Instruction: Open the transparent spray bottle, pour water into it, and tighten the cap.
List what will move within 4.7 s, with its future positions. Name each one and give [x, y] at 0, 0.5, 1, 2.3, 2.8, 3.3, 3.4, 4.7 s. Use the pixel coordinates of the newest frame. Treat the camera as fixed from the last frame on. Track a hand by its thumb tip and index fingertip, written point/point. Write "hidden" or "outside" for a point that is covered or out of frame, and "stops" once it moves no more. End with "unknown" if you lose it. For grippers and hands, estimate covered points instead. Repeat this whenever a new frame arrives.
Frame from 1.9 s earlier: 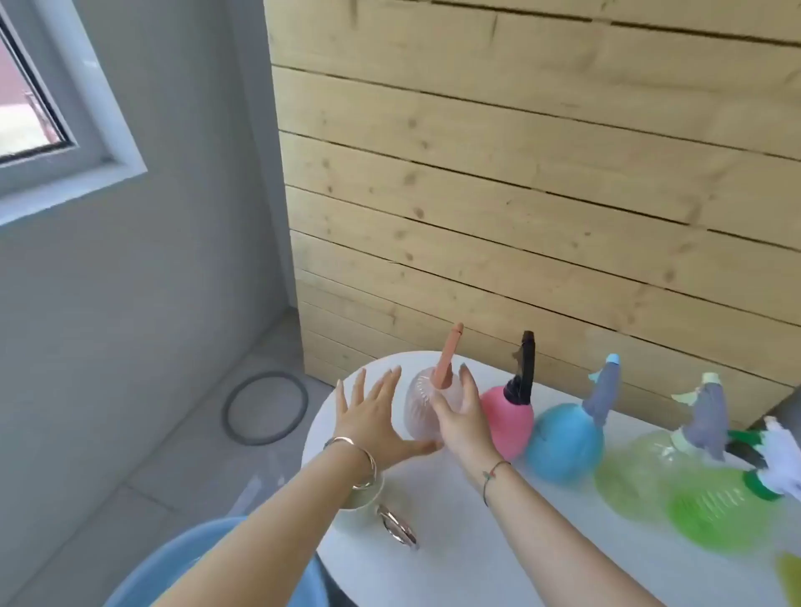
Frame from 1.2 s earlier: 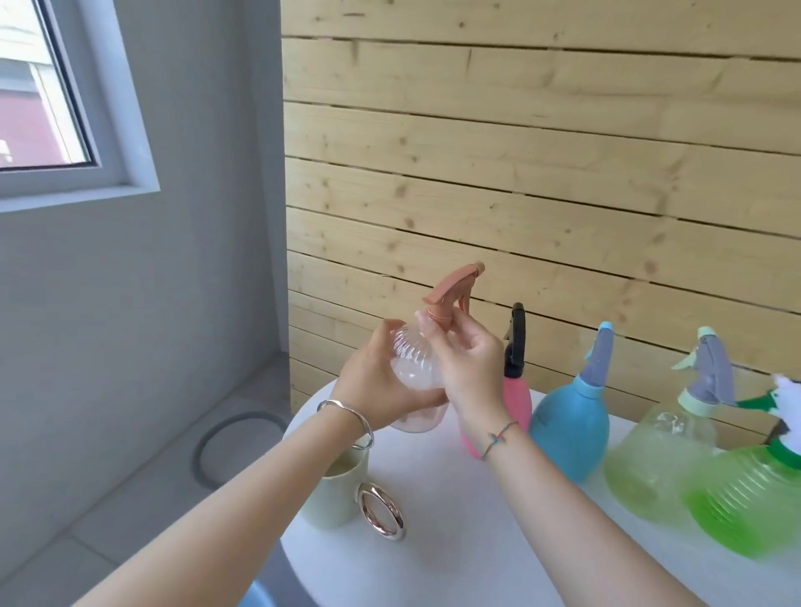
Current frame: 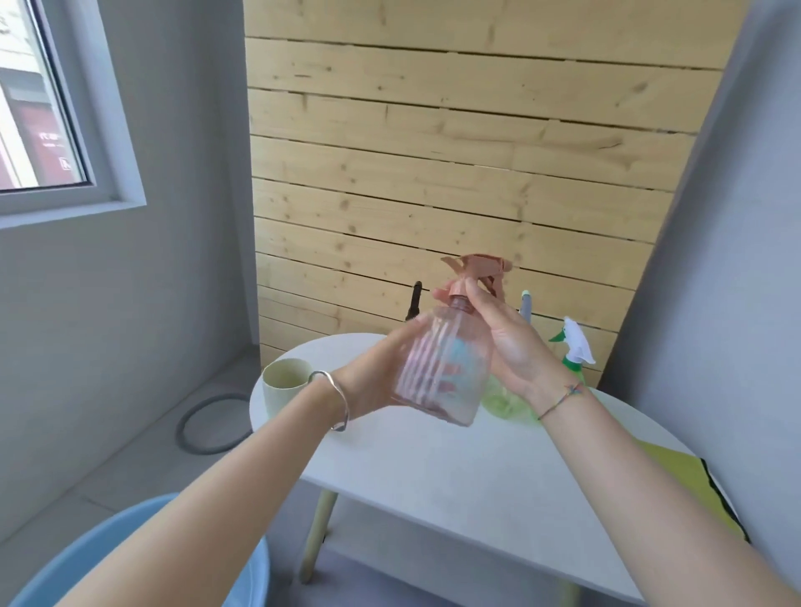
transparent pink ribbed bottle: [446, 364] [432, 391] [380, 420] [268, 453] [116, 515] [56, 601] [59, 603] outside
salmon trigger spray head with tube: [479, 273] [483, 275] [507, 207] [425, 413] [425, 413] hidden hidden hidden
pale green mug with metal ring handle: [287, 386] [287, 386] [287, 386] [287, 386] [248, 398] [160, 532] [170, 542] [162, 575]
left hand: [443, 319]/[452, 341] [446, 346]/[445, 349] [403, 385]/[397, 378] [279, 417]/[288, 412] [141, 475]/[144, 470] [80, 567]/[61, 565] [79, 566]/[60, 571] [77, 606]/[64, 590]
right hand: [462, 281]/[446, 293] [461, 283]/[450, 290] [491, 218]/[483, 227] [349, 396]/[355, 405] [288, 397]/[279, 410] [190, 495]/[190, 510] [192, 512]/[198, 522] [185, 538]/[208, 539]

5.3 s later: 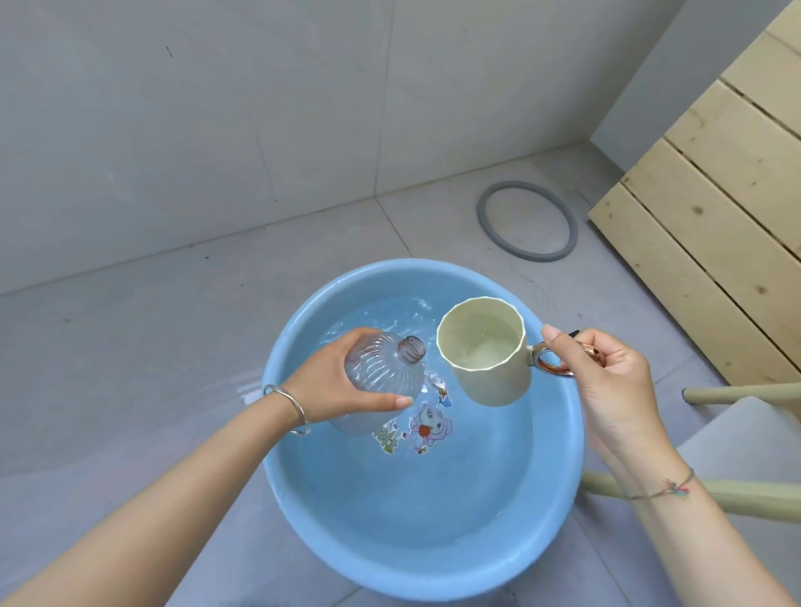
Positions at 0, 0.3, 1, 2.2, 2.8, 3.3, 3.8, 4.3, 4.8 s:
transparent pink ribbed bottle: [379, 379] [383, 381] [384, 383] [393, 394] [392, 399] [394, 402] [393, 402] [386, 401] [377, 397]
pale green mug with metal ring handle: [486, 350] [488, 357] [494, 354] [496, 355] [491, 356] [487, 352] [473, 348] [486, 359] [482, 410]
left hand: [409, 403]/[391, 339] [413, 407]/[394, 341] [415, 411]/[393, 343] [427, 418]/[405, 357] [424, 421]/[404, 363] [424, 424]/[404, 364] [426, 424]/[405, 366] [418, 419]/[397, 360] [411, 415]/[382, 362]
right hand: [544, 328]/[583, 367] [539, 329]/[573, 366] [535, 324]/[578, 360] [525, 332]/[570, 362] [513, 340]/[558, 367] [500, 344]/[545, 370] [479, 355]/[517, 382] [514, 339]/[558, 370] [485, 384]/[520, 406]

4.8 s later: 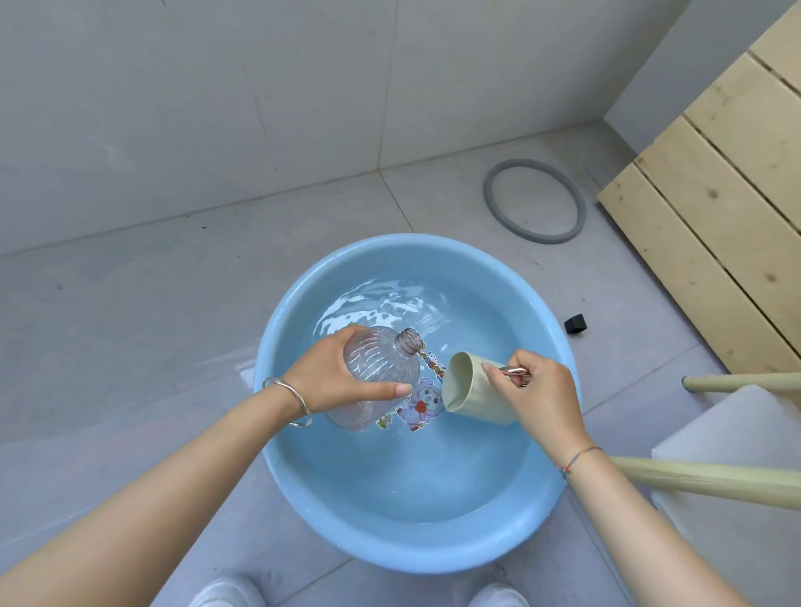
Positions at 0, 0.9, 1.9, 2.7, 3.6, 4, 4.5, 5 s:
pale green mug with metal ring handle: [481, 388] [481, 363] [489, 343] [494, 338] [494, 329] [492, 325] [486, 313] [503, 315]
left hand: [408, 391]/[381, 338] [407, 394]/[382, 338] [411, 401]/[388, 340] [411, 408]/[386, 345] [409, 408]/[388, 349] stops
right hand: [485, 363]/[519, 386] [533, 347]/[566, 380] [531, 320]/[571, 357] [526, 318]/[568, 354] [514, 317]/[564, 351] [503, 318]/[551, 350] [488, 317]/[529, 352] [520, 311]/[557, 347]

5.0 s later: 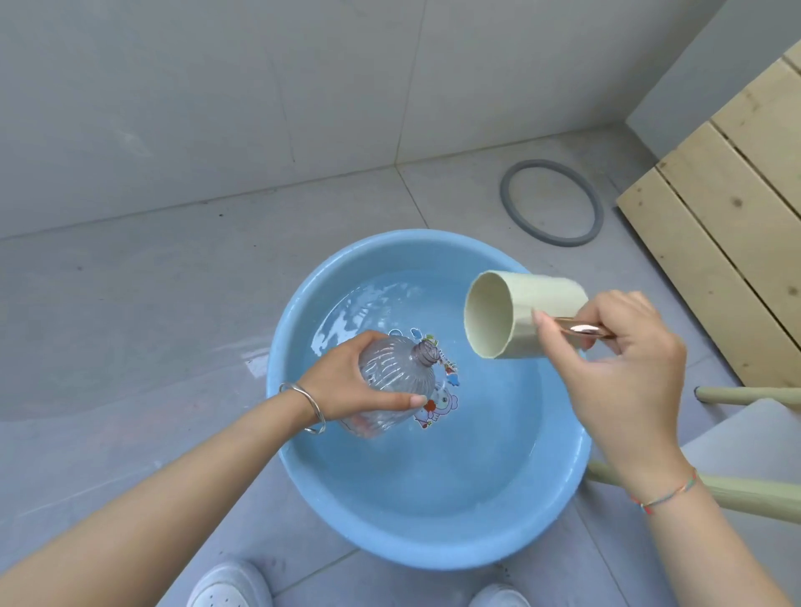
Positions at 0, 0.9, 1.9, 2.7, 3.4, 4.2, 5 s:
pale green mug with metal ring handle: [523, 314] [497, 394] [505, 343] [514, 337] [516, 330] [508, 323] [513, 324]
right hand: [541, 311]/[578, 349] [507, 372]/[536, 394] [550, 323]/[582, 357] [543, 323]/[590, 359] [532, 320]/[582, 357] [515, 322]/[559, 356] [528, 319]/[565, 355]

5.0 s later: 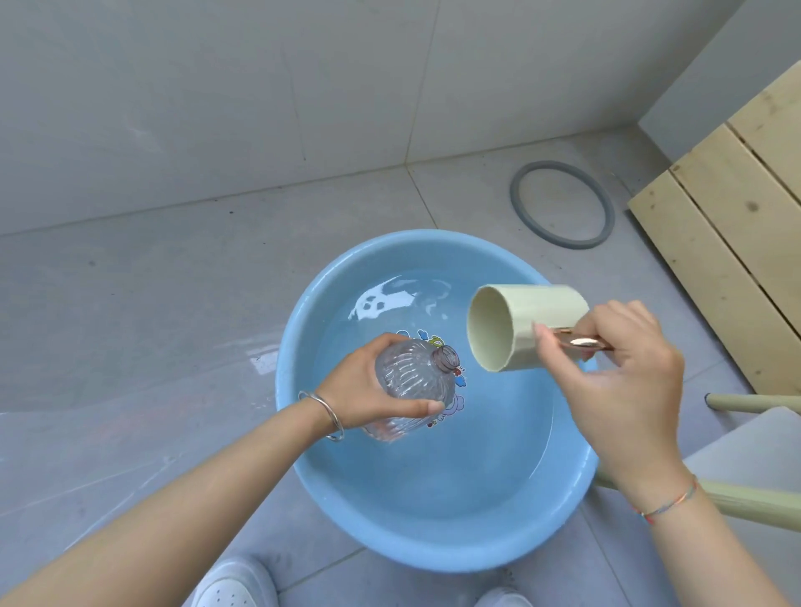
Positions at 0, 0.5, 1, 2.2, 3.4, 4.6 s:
transparent pink ribbed bottle: [411, 384] [405, 385] [404, 384] [410, 382] [415, 382] outside
pale green mug with metal ring handle: [526, 327] [509, 385] [507, 383] [517, 333] [527, 318] outside
left hand: [439, 408]/[421, 350] [435, 408]/[413, 351] [435, 406]/[410, 347] [440, 408]/[417, 346] [442, 402]/[421, 343] outside/[785, 151]
right hand: [541, 322]/[579, 359] [512, 376]/[544, 388] [528, 363]/[564, 391] [538, 326]/[583, 363] [538, 318]/[583, 355] outside

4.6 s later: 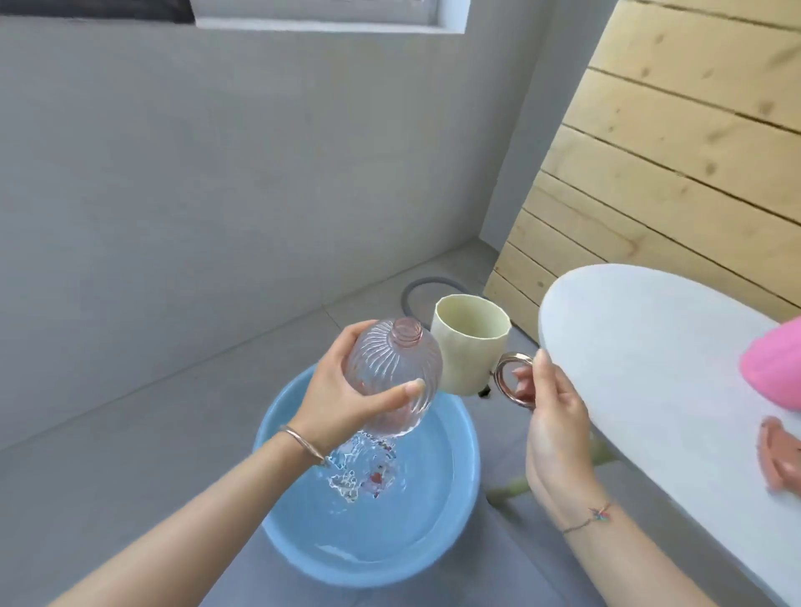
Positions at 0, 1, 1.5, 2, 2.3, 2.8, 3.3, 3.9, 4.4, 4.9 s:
transparent pink ribbed bottle: [392, 375] [706, 397] outside outside outside outside outside outside outside outside
salmon trigger spray head with tube: [780, 456] [780, 456] [800, 463] outside outside outside outside outside outside outside
pale green mug with metal ring handle: [468, 344] [698, 373] [680, 374] stops
left hand: [419, 392]/[392, 330] [778, 415]/[690, 334] outside outside outside outside outside outside outside outside
right hand: [544, 351]/[516, 374] [785, 412]/[755, 415] outside outside outside unknown

